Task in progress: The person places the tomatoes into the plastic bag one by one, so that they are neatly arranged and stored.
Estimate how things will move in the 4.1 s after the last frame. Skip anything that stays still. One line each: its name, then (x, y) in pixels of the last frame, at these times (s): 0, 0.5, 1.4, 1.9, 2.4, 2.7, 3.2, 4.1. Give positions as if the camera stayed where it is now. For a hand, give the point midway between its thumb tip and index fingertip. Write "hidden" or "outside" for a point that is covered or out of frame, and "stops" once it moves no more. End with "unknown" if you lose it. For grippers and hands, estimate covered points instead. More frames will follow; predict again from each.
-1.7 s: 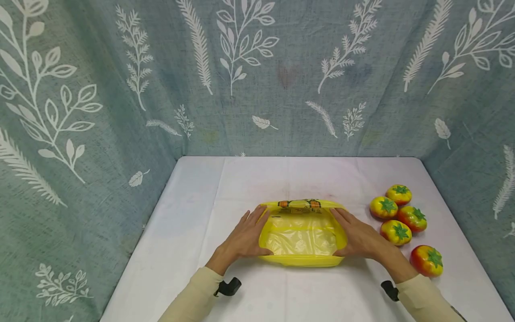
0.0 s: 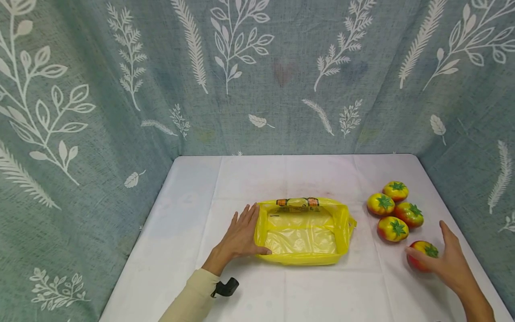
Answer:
red and yellow tomato: (422, 256) (422, 256) (424, 255) (425, 251) (425, 237) (417, 228) (394, 215) (358, 203)
right hand: (416, 232) (419, 241) (414, 246) (416, 243) (413, 229) (405, 221) (381, 210) (344, 200)

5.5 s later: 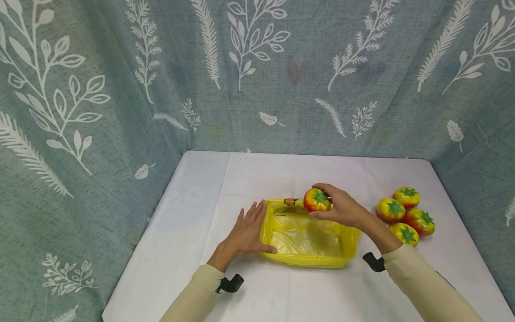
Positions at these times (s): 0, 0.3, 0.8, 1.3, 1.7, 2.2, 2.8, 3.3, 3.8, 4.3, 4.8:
red and yellow tomato: (317, 201) (309, 202) (298, 206) (291, 208) (288, 210) (285, 213) stops
right hand: (301, 200) (293, 201) (283, 205) (277, 208) (273, 211) (270, 214) (270, 215) (270, 213) (268, 214) (268, 214) (272, 215)

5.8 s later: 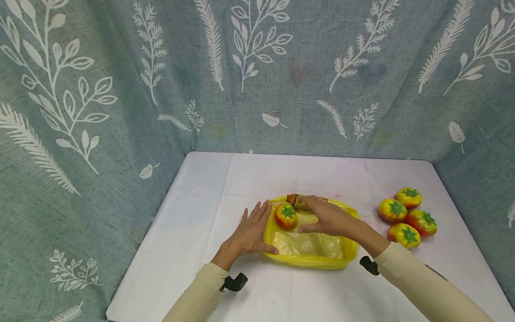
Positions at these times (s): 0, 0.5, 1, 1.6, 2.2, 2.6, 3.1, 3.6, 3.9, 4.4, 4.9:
right hand: (288, 213) (304, 211) (327, 210) (355, 212) (386, 215) (398, 220) (424, 220) (427, 221) (424, 222) stops

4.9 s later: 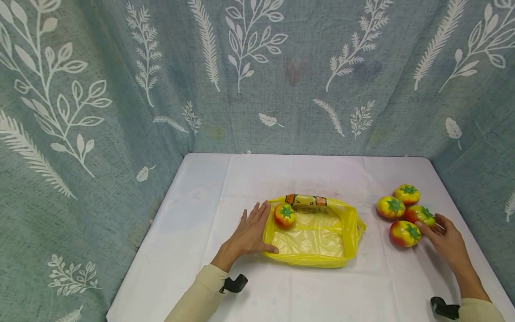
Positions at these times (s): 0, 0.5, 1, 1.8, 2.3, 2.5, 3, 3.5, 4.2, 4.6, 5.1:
red and yellow tomato: (420, 218) (419, 218) (420, 218) (423, 219) (429, 211) (427, 209) (422, 203) (406, 197) (376, 193) (359, 193) (344, 196)
right hand: (420, 218) (417, 216) (413, 213) (417, 213) (421, 207) (420, 204) (415, 198) (396, 193) (363, 190) (346, 190) (331, 193)

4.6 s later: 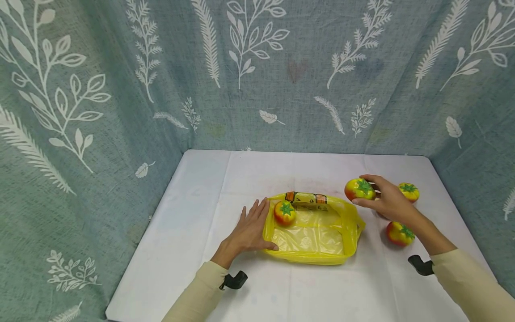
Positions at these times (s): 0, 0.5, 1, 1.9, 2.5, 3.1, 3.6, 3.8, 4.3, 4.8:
red and yellow tomato: (360, 191) (344, 194) (326, 197) (308, 206) (305, 211) stops
right hand: (347, 188) (332, 191) (313, 196) (295, 206) (293, 210) (293, 211) (293, 212) (293, 211) (301, 205) (318, 203)

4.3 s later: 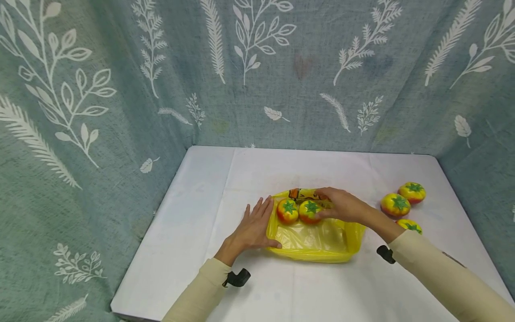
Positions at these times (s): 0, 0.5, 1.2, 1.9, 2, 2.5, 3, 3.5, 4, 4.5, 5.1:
red and yellow tomato: (409, 229) (409, 229) (409, 229) (409, 229) (409, 229) (409, 229) (408, 233) (408, 232) (409, 231) (412, 222) (406, 212)
right hand: (305, 204) (322, 201) (359, 207) (385, 211) (388, 212) (393, 217) (393, 222) (392, 224) (393, 224) (396, 217) (390, 207)

